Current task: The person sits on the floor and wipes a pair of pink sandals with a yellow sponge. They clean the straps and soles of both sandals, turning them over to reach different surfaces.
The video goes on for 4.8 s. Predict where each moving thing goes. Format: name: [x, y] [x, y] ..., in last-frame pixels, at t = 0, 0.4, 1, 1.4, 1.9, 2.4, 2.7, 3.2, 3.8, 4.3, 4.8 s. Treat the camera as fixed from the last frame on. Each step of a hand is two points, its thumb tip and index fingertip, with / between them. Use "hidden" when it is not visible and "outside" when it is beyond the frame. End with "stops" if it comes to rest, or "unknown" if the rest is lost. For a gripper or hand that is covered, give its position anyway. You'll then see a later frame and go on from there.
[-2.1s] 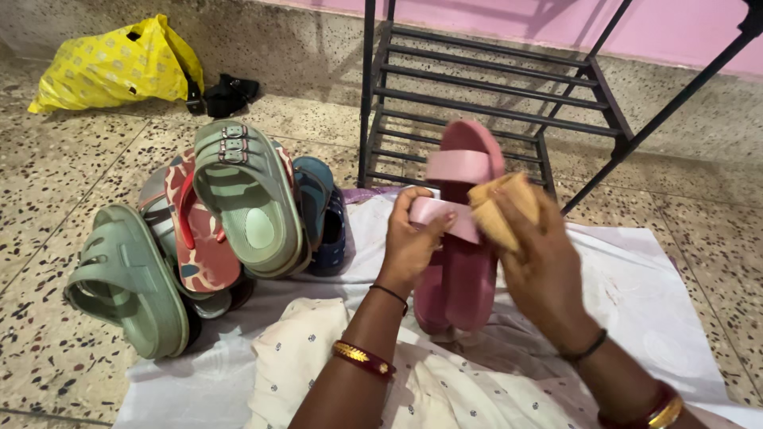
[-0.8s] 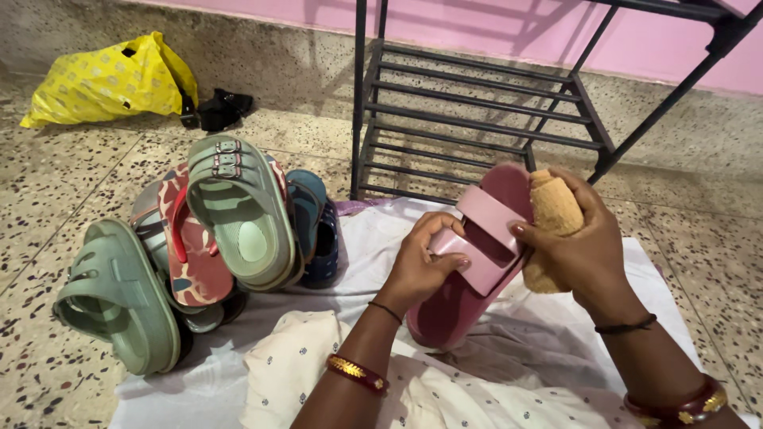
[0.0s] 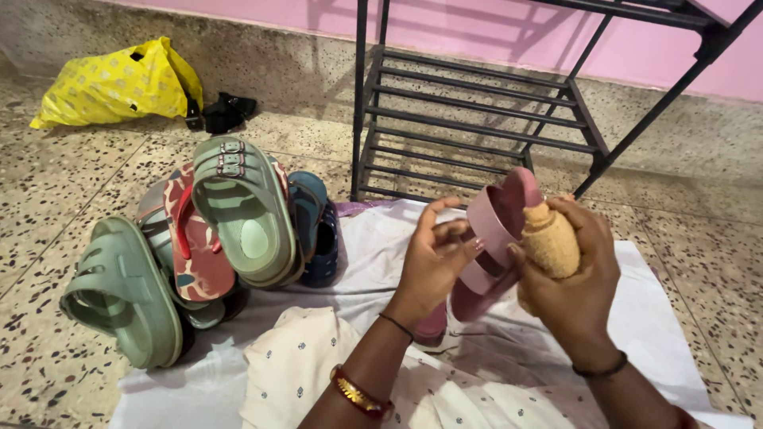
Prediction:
pink two-strap sandal: [495, 244] [420, 254] [427, 257] [416, 263] [418, 260] [423, 257] [421, 255] [427, 257] [431, 259] [444, 262] [463, 246]
yellow sponge cloth: [550, 242] [526, 243] [528, 256] [475, 251] [481, 239] [494, 243] [504, 260] [507, 265] [516, 274] [516, 276] [508, 275]
left hand: [481, 245]/[460, 202] [445, 232]/[435, 206] [473, 249]/[483, 232] [446, 236]/[443, 208] [443, 230]/[439, 209] [447, 234]/[437, 207] [453, 239]/[449, 216] [459, 245]/[462, 229] [469, 259]/[475, 258] [486, 271]/[478, 230] [460, 268]/[479, 227]
right hand: [511, 249]/[549, 205] [493, 251]/[533, 201] [500, 239]/[530, 205] [470, 281]/[470, 232] [480, 266]/[480, 214] [495, 270]/[493, 219] [503, 254]/[509, 214] [504, 255]/[508, 215] [513, 249]/[504, 229] [494, 269]/[500, 238] [494, 250]/[495, 234]

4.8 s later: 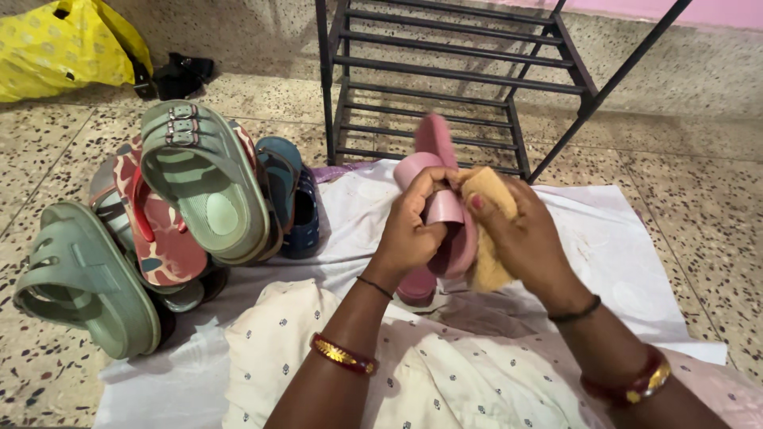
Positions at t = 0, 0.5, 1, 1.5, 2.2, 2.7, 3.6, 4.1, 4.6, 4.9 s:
pink two-strap sandal: [441, 199] [440, 213] [438, 219] [435, 227] stops
yellow sponge cloth: [489, 225] [471, 229] [468, 228] [467, 228] [481, 221] [476, 223] [477, 221] [482, 219] [498, 211] [467, 227]
left hand: [439, 223]/[456, 177] [418, 218]/[428, 169] [423, 217]/[431, 175] [424, 214]/[434, 180] [429, 216]/[432, 187] [426, 220]/[438, 191] [424, 215]/[435, 188] [423, 211]/[432, 185] [426, 217]/[434, 191] [426, 217]/[438, 189]
right hand: [474, 201]/[474, 184] [458, 221]/[465, 177] [456, 237]/[456, 192] [455, 242]/[450, 196] [462, 217]/[469, 176] [459, 223]/[461, 183] [459, 223]/[460, 182] [465, 214]/[465, 177] [480, 202]/[487, 164] [453, 240]/[449, 189]

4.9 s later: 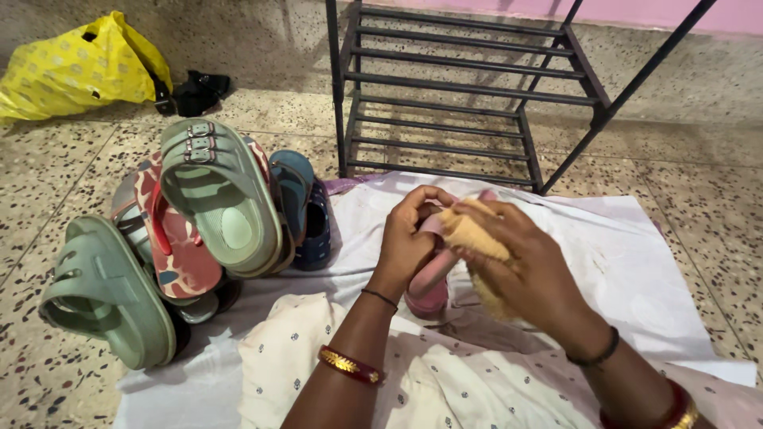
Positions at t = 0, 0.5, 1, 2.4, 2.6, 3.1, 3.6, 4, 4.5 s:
pink two-strap sandal: [448, 244] [468, 256] [476, 258] [497, 219] [480, 207] [459, 196] [451, 191] [463, 197] [462, 193]
yellow sponge cloth: [478, 244] [561, 241] [579, 288] [501, 265] [490, 258] [474, 245] [463, 240] [468, 220] [470, 222]
left hand: [436, 232]/[449, 204] [450, 238]/[462, 212] [416, 203]/[424, 186] [485, 244]/[460, 189] [464, 241]/[435, 183] [449, 238]/[415, 184] [443, 231]/[408, 179] [449, 232]/[427, 181] [444, 233]/[426, 176]
right hand: [464, 257]/[459, 206] [572, 211]/[559, 213] [576, 266]/[548, 255] [498, 244]/[498, 214] [478, 261]/[511, 221] [462, 271]/[482, 224] [458, 257]/[466, 210] [463, 232]/[468, 186] [467, 232]/[472, 188]

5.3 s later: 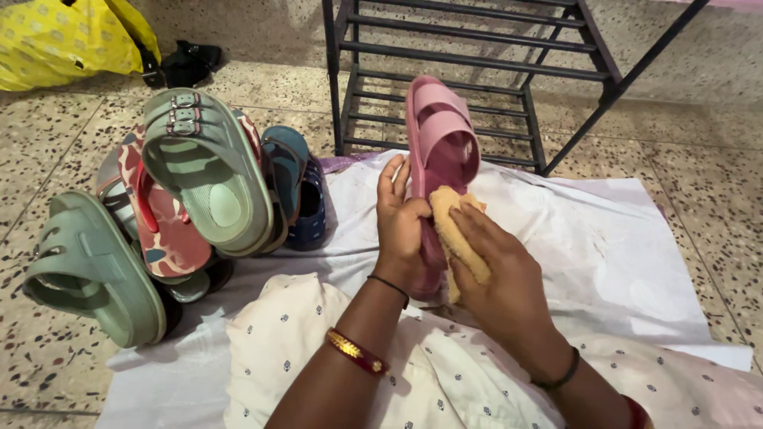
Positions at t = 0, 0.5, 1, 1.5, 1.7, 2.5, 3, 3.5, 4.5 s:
pink two-strap sandal: [444, 170] [442, 169] [424, 173] [429, 168] [433, 169] [425, 189] [430, 196] [457, 189] [511, 259]
yellow sponge cloth: [459, 236] [457, 228] [444, 242] [448, 242] [489, 228] [464, 243] [451, 250] [474, 256] [567, 212]
left hand: [427, 208]/[402, 157] [425, 207]/[402, 156] [409, 195]/[385, 153] [415, 200]/[391, 157] [422, 202]/[396, 154] [415, 202]/[391, 167] [417, 204]/[400, 172] [438, 210]/[418, 166] [508, 276]/[481, 200]
right hand: [455, 257]/[454, 210] [458, 249]/[452, 202] [451, 272]/[435, 234] [469, 280]/[443, 246] [488, 246]/[481, 211] [486, 281]/[456, 257] [472, 290]/[446, 273] [495, 297]/[475, 268] [553, 236]/[582, 184]

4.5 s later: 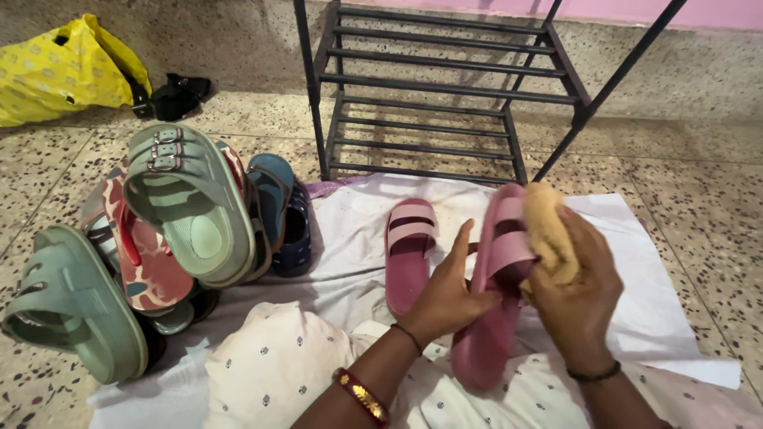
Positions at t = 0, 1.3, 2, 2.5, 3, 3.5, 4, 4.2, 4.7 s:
pink two-strap sandal: [497, 282] [461, 260] [450, 259] [445, 245] [447, 239] [444, 227] [442, 229] [453, 228] [445, 226]
yellow sponge cloth: [548, 235] [510, 247] [478, 235] [479, 234] [488, 230] [451, 234] [457, 256] [463, 235] [458, 242]
left hand: [495, 299]/[466, 222] [464, 260]/[422, 208] [457, 259]/[428, 211] [451, 250]/[417, 205] [453, 245]/[422, 202] [442, 243]/[409, 192] [432, 242]/[397, 185] [439, 248]/[406, 192] [433, 245]/[402, 188]
right hand: [537, 259]/[561, 207] [486, 261]/[509, 211] [474, 274]/[473, 230] [473, 275]/[473, 226] [475, 259]/[487, 207] [468, 285]/[433, 249] [475, 306]/[436, 273] [485, 279]/[449, 244] [476, 291]/[436, 254]

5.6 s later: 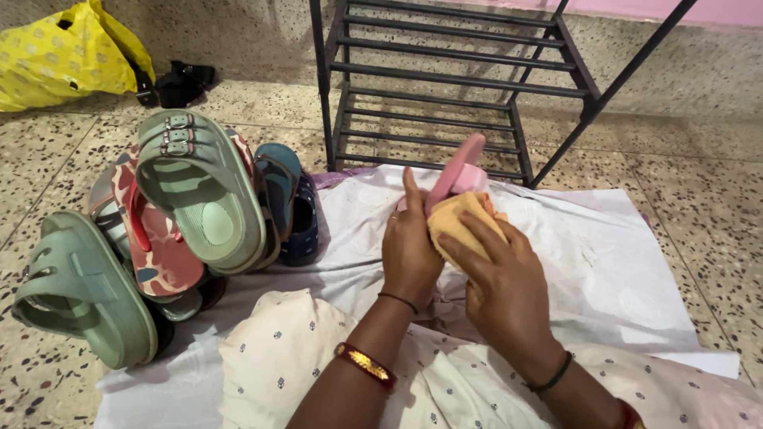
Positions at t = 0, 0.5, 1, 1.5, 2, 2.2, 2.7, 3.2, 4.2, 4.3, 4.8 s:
pink two-strap sandal: [447, 209] [434, 202] [440, 203] [448, 207] [445, 208] [442, 207] [443, 219] [443, 226] stops
yellow sponge cloth: [465, 229] [462, 233] [463, 223] [468, 220] [465, 222] [463, 230] [500, 234] [458, 225] [502, 243] stops
left hand: [446, 224]/[404, 165] [433, 228]/[388, 171] [441, 225]/[396, 167] [439, 227]/[407, 162] [442, 225]/[404, 165] [440, 228]/[402, 172] [447, 221]/[400, 181] [449, 228]/[399, 179] [459, 231]/[424, 182] [458, 228]/[409, 178] [457, 229]/[415, 181]
right hand: [477, 280]/[441, 239] [477, 286]/[439, 242] [471, 268]/[439, 232] [481, 263]/[448, 224] [480, 270]/[445, 229] [474, 276]/[437, 237] [480, 251]/[499, 200] [468, 267]/[437, 231] [481, 255]/[501, 208] [482, 261]/[497, 212] [483, 256]/[501, 207]

